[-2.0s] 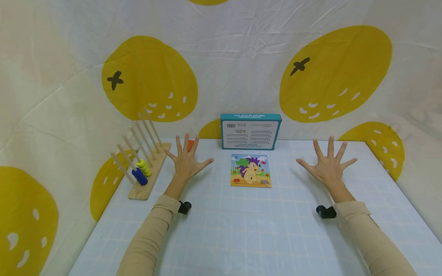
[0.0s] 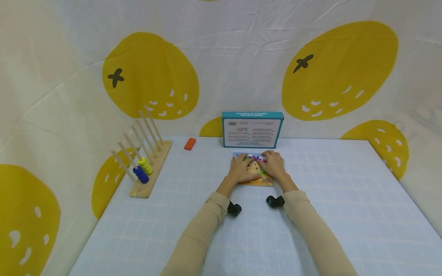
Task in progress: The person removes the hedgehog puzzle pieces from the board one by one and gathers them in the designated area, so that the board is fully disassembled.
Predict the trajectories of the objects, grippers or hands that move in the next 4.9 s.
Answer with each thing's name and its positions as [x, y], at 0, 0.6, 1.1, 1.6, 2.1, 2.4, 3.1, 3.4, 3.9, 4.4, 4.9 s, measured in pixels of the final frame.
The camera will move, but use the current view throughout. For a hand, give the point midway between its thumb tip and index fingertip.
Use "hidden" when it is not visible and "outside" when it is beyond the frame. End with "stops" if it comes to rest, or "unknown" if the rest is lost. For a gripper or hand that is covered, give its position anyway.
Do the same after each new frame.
puzzle piece with purple spikes and pink butterfly: [262, 159] [262, 159] [262, 159] [263, 159] [263, 157] [263, 157] [270, 152] [266, 152] stops
right hand: [260, 158] [262, 159] [262, 160] [263, 159] [263, 158] [264, 157] [272, 153] [268, 151] stops

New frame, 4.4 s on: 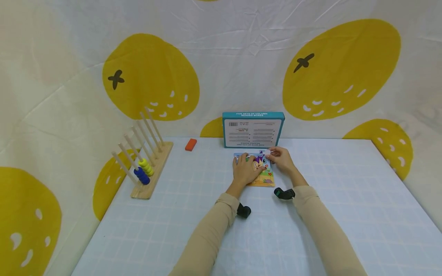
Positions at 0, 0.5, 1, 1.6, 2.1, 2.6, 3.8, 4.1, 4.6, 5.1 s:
puzzle piece with purple spikes and pink butterfly: [265, 153] [266, 152] [265, 154] [267, 154] [269, 155] [291, 157] [326, 161] stops
puzzle piece with hedgehog face and red flower: [264, 166] [264, 165] [265, 165] [266, 166] [276, 176] stops
left hand: [259, 163] [260, 163] [260, 164] [259, 164] [260, 163] [259, 163] [255, 172] [255, 171] unknown
right hand: [268, 154] [269, 152] [268, 153] [270, 154] [274, 152] [296, 154] [333, 157] [333, 157] [334, 160] [320, 158]

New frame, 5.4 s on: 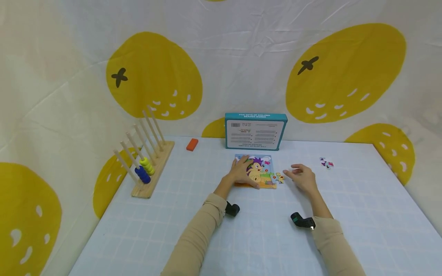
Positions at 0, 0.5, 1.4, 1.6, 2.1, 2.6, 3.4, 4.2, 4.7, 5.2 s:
puzzle piece with hedgehog face and red flower: [278, 178] [277, 176] [275, 180] [280, 173] [312, 166] [335, 176] [333, 175] stops
right hand: [290, 170] [276, 176] [274, 177] [282, 172] [314, 163] [339, 171] [334, 175] [336, 176] stops

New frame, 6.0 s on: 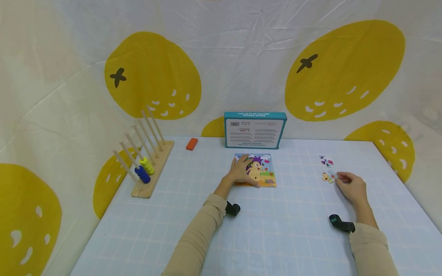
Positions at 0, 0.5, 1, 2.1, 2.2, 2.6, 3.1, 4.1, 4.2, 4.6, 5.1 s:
right hand: [340, 178] [342, 180] [342, 179] [266, 157] [262, 157] [257, 159] [257, 160] [258, 156] [259, 157] [259, 158] [270, 154]

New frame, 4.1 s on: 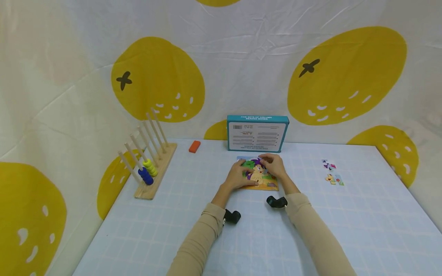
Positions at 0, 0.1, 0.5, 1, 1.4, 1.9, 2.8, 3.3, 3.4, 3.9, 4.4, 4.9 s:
puzzle piece with green leaf and purple spikes: [255, 163] [255, 162] [255, 162] [262, 158] [294, 158] [312, 164] stops
right hand: [261, 159] [261, 160] [261, 161] [272, 157] [302, 157] [322, 162] [323, 162] [312, 161] [306, 160] [276, 159] [254, 160] [250, 163]

